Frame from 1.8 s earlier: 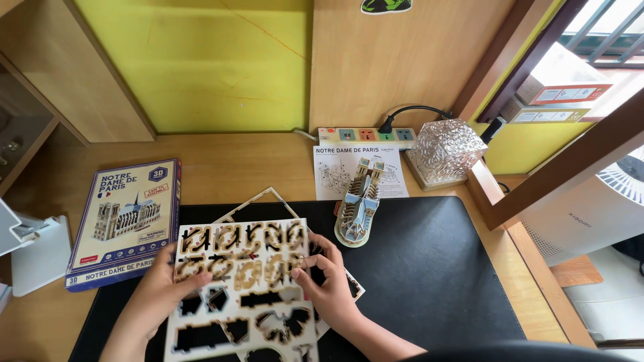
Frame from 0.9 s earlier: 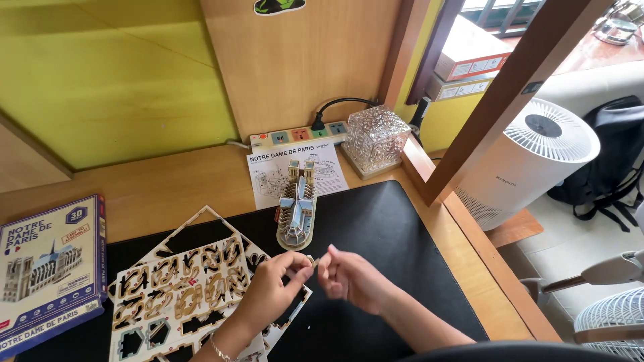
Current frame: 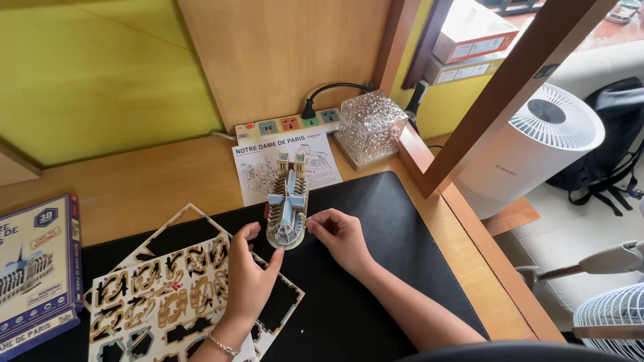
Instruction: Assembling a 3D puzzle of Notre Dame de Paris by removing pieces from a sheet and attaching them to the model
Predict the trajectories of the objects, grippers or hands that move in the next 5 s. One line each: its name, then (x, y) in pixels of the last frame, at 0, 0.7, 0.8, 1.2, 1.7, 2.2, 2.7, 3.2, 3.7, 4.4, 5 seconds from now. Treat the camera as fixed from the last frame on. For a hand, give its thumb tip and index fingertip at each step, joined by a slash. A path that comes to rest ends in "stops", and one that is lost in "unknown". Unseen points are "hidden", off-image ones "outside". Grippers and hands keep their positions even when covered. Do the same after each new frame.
white punch-out sheet with tan puzzle pieces: (166, 317) (166, 317) (166, 317) (166, 317) (166, 317) (166, 317) (166, 317) (166, 317) (166, 317) (167, 343) (185, 345)
small tan buttress puzzle piece: (306, 222) (299, 223) (299, 223) (298, 224) (293, 222) (290, 222) (294, 223) (290, 223) (294, 225) hidden hidden
left hand: (279, 251)/(258, 227) (279, 253)/(261, 224) (279, 254)/(261, 224) (278, 254)/(262, 223) (274, 255)/(274, 215) (269, 259)/(276, 216) (270, 261)/(278, 216) (268, 258)/(281, 215) (270, 257)/(266, 213) (198, 273)/(187, 263) (166, 272)/(159, 257)
right hand: (308, 224)/(309, 226) (301, 224)/(302, 224) (300, 225)/(303, 224) (299, 226)/(302, 225) (293, 223)/(295, 222) (290, 220)/(294, 221) (296, 222)/(297, 220) (292, 223)/(293, 224) (329, 216)/(316, 209) outside (225, 333)/(212, 337)

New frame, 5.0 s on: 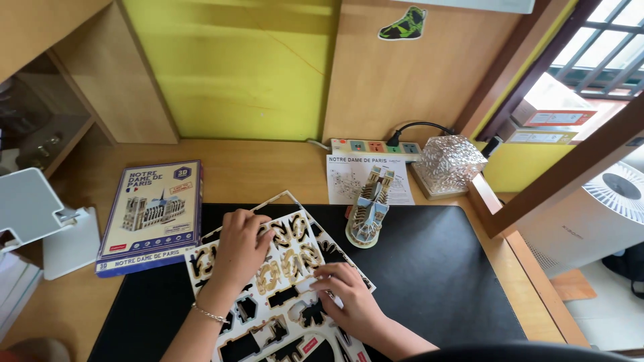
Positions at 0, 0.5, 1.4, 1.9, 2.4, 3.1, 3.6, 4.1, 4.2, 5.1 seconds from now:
white punch-out sheet with tan puzzle pieces: (274, 297) (266, 293) (265, 298) (268, 285) (263, 279) (261, 279) (262, 281) stops
small tan buttress puzzle piece: (292, 265) (284, 266) hidden hidden (289, 256) (290, 253) (293, 255) (294, 254) (293, 254) (281, 248)
left hand: (272, 233)/(268, 220) (265, 229)/(264, 225) (278, 233)/(281, 227) (280, 231)/(275, 238) (293, 255)/(284, 257) (289, 252)/(283, 254) (288, 254)/(287, 254) (288, 256)/(286, 252) (289, 255)/(284, 237) (283, 243)/(272, 232)
right hand: (321, 290)/(312, 289) (297, 255)/(301, 241) (303, 272)/(288, 266) (305, 257)/(295, 253) (305, 251)/(294, 246) (301, 253)/(293, 250) (298, 254)/(296, 251) (295, 256)/(300, 261) (295, 255)/(308, 264) (301, 250)/(305, 256)

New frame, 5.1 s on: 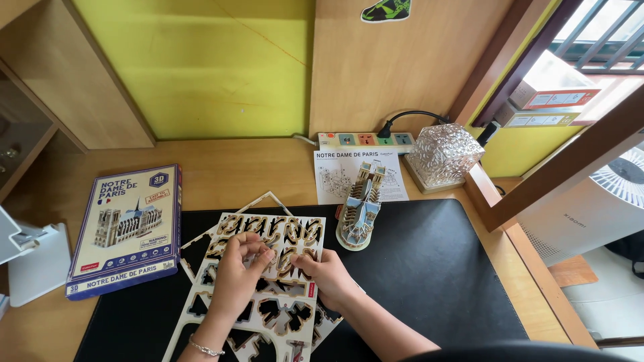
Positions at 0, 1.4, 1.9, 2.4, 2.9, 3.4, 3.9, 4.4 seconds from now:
white punch-out sheet with tan puzzle pieces: (256, 292) (241, 285) stops
small tan buttress puzzle piece: (270, 255) (368, 250) (380, 253) (380, 251) (370, 254) (371, 252) (372, 256) (371, 259)
left hand: (270, 252)/(259, 240) (361, 248)/(366, 243) (373, 251)/(374, 256) (375, 261)/(374, 260) (366, 250)/(367, 252) (365, 253)/(368, 254) (366, 253)/(367, 257) (367, 256)/(369, 262)
right hand: (291, 258)/(295, 264) (376, 251)/(375, 255) (384, 259)/(382, 260) (387, 249)/(388, 248) (372, 261)/(373, 261) (373, 259)/(373, 262) (382, 248)/(377, 259) (377, 259)/(375, 252)

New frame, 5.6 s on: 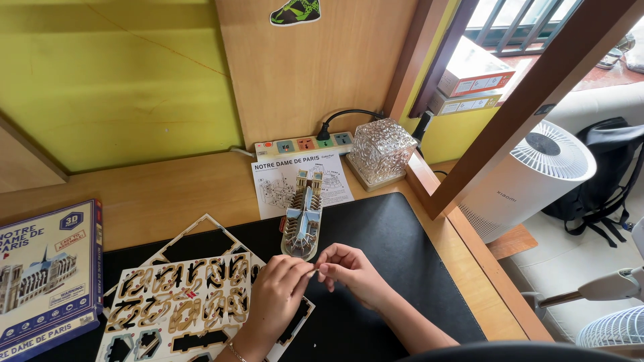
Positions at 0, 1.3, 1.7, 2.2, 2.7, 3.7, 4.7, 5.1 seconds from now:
small tan buttress puzzle piece: (316, 268) (313, 232) (314, 231) (313, 229) (307, 231) (307, 231) (312, 238) (313, 238)
left hand: (311, 274)/(312, 267) (283, 260)/(296, 231) (284, 260)/(296, 231) (284, 260)/(293, 230) (283, 262)/(297, 227) (281, 266)/(297, 228) stops
right hand: (318, 266)/(319, 267) (316, 233)/(315, 233) (316, 235)/(314, 234) (321, 236)/(312, 229) (309, 230)/(308, 233) (311, 233)/(308, 234) (327, 242)/(324, 244) (320, 243)/(316, 241)

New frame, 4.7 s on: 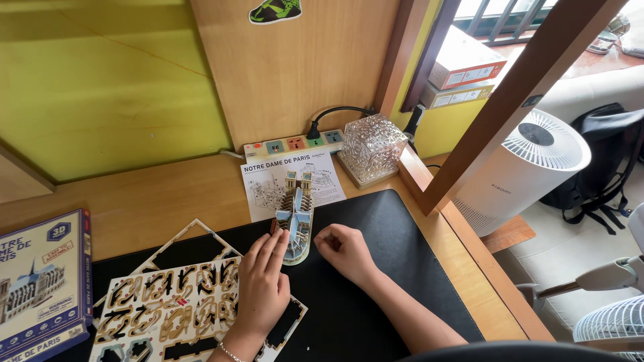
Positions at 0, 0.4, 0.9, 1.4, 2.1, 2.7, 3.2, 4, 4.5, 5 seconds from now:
white punch-out sheet with tan puzzle pieces: (169, 330) (169, 330) (169, 330) (169, 330) (178, 353) (212, 358) outside (234, 353) (246, 341) (246, 361)
small tan buttress puzzle piece: hidden hidden hidden hidden (188, 319) (209, 337) (237, 351) (238, 336) (243, 335) (249, 341)
left hand: (276, 269)/(287, 232) (275, 271)/(290, 235) (274, 271)/(290, 234) (261, 265)/(268, 229) (148, 304)/(125, 274) (184, 308)/(179, 303) (186, 348)/(206, 301) (198, 320)/(221, 309) (197, 317)/(206, 323) (200, 330)/(199, 335)
right hand: (320, 243)/(317, 245) (313, 244)/(310, 242) (311, 244)/(307, 242) (329, 232)/(324, 232) outside (274, 327)/(261, 331) (255, 333)/(252, 329) outside/(237, 325) (235, 344)/(241, 327) (254, 328)/(259, 334)

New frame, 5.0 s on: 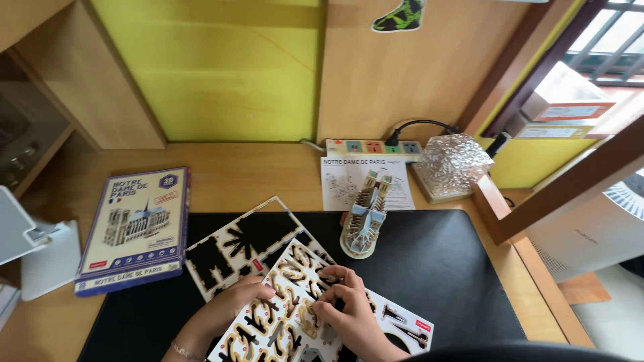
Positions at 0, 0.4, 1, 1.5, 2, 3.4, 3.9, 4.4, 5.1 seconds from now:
white punch-out sheet with tan puzzle pieces: (307, 332) (287, 325) (261, 297) stops
small tan buttress puzzle piece: (311, 315) (344, 284) (344, 287) (381, 249) (382, 225) (377, 228) stops
left hand: (273, 292)/(270, 296) (256, 293)/(248, 300) (337, 289)/(335, 289) (374, 250)/(373, 256) (364, 235)/(368, 219) (364, 237)/(377, 220) (364, 239)/(376, 226) (374, 227)/(374, 222) (367, 225)/(369, 216)
right hand: (317, 304)/(320, 311) (347, 276)/(347, 281) (349, 278)/(354, 274) (391, 244)/(388, 247) (390, 229)/(389, 229) (381, 231)/(381, 231) (381, 232)/(380, 231) (377, 235)/(376, 231) (387, 233)/(378, 227)

